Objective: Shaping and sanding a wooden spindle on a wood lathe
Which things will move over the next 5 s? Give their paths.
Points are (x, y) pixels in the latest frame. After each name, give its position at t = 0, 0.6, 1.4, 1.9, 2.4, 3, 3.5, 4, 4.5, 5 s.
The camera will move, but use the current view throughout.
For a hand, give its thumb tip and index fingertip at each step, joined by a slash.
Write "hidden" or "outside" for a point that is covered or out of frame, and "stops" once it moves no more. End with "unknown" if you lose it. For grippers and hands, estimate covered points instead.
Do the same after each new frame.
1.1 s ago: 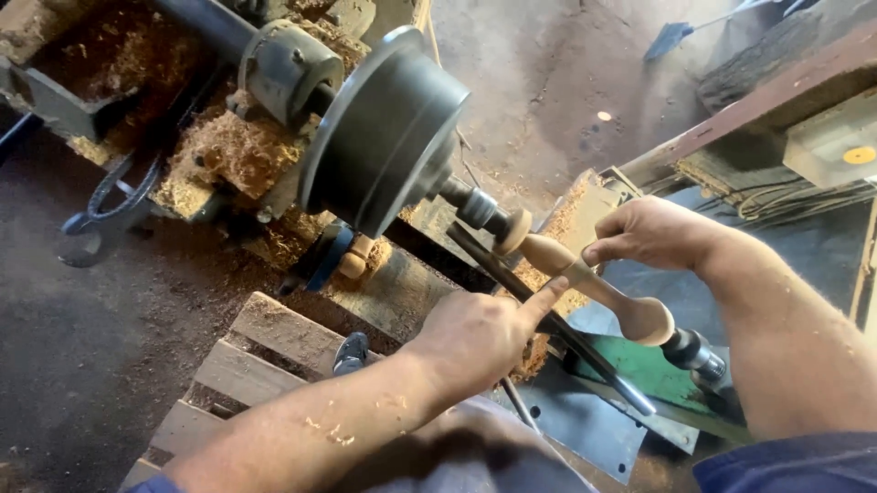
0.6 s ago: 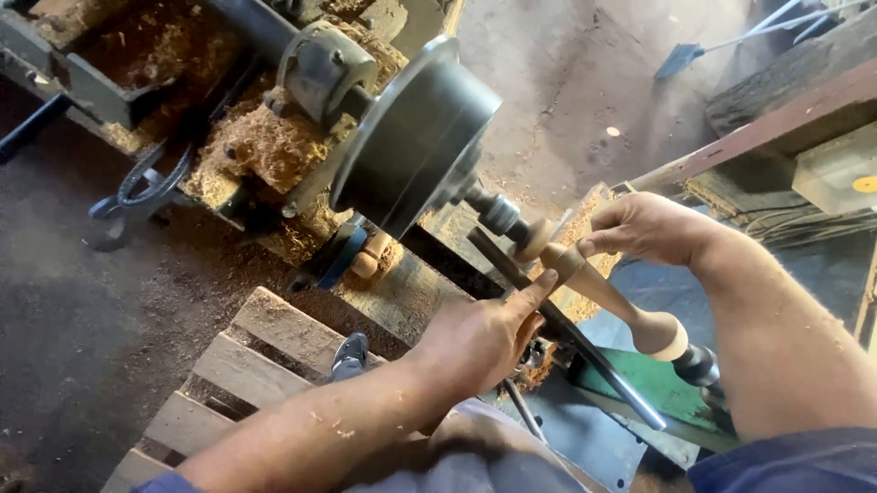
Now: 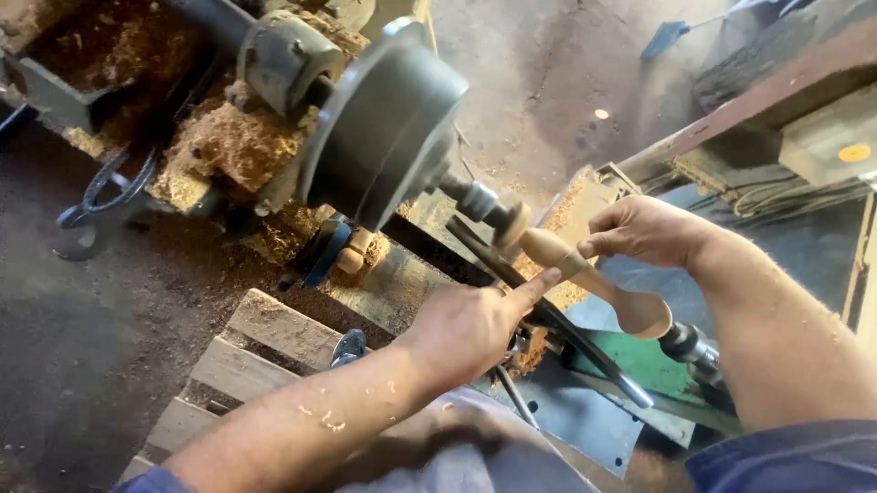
long sandpaper strip: (571, 264) (606, 291) (639, 303) (650, 300) (665, 308) (663, 313) (675, 307) stops
left hand: (522, 314)/(555, 273) (569, 339)/(597, 301) (602, 368)/(627, 314) (629, 368)/(643, 301) (632, 387)/(647, 311) (638, 390)/(656, 310) (633, 388)/(658, 303) (637, 383)/(654, 307) (649, 391)/(666, 309) (641, 390)/(669, 311)
right hand: (584, 253)/(594, 254) (614, 279)/(640, 286) (645, 282)/(680, 278) (689, 265)/(688, 282) (674, 290)/(664, 289) (664, 300)/(686, 306) (684, 289)/(663, 287) (666, 295)/(699, 309) stops

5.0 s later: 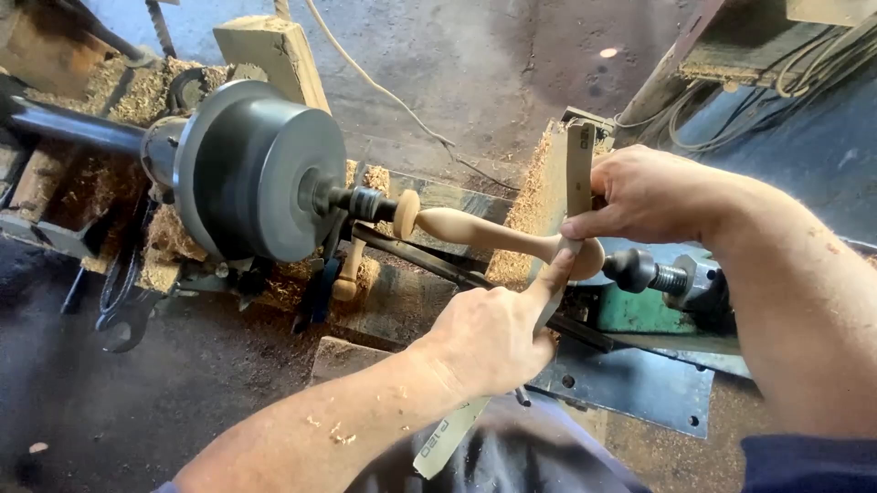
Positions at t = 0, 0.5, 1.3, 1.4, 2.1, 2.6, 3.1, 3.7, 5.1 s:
long sandpaper strip: (570, 245) (559, 244) (551, 241) (555, 241) (556, 245) (538, 241) (542, 249) (546, 252) (471, 240)
left hand: (543, 338)/(568, 247) (536, 333)/(554, 248) (535, 332)/(546, 246) (533, 329)/(549, 245) (533, 336)/(554, 249) (500, 323)/(533, 247) (529, 338)/(539, 255) (525, 348)/(539, 261) (418, 300)/(441, 254)
right hand: (563, 235)/(607, 235) (552, 228)/(553, 228) (545, 231)/(583, 243) (550, 226)/(564, 235) (553, 233)/(562, 247) (540, 230)/(550, 227) (544, 232)/(568, 229) (542, 238)/(554, 238) (482, 222)/(503, 224)

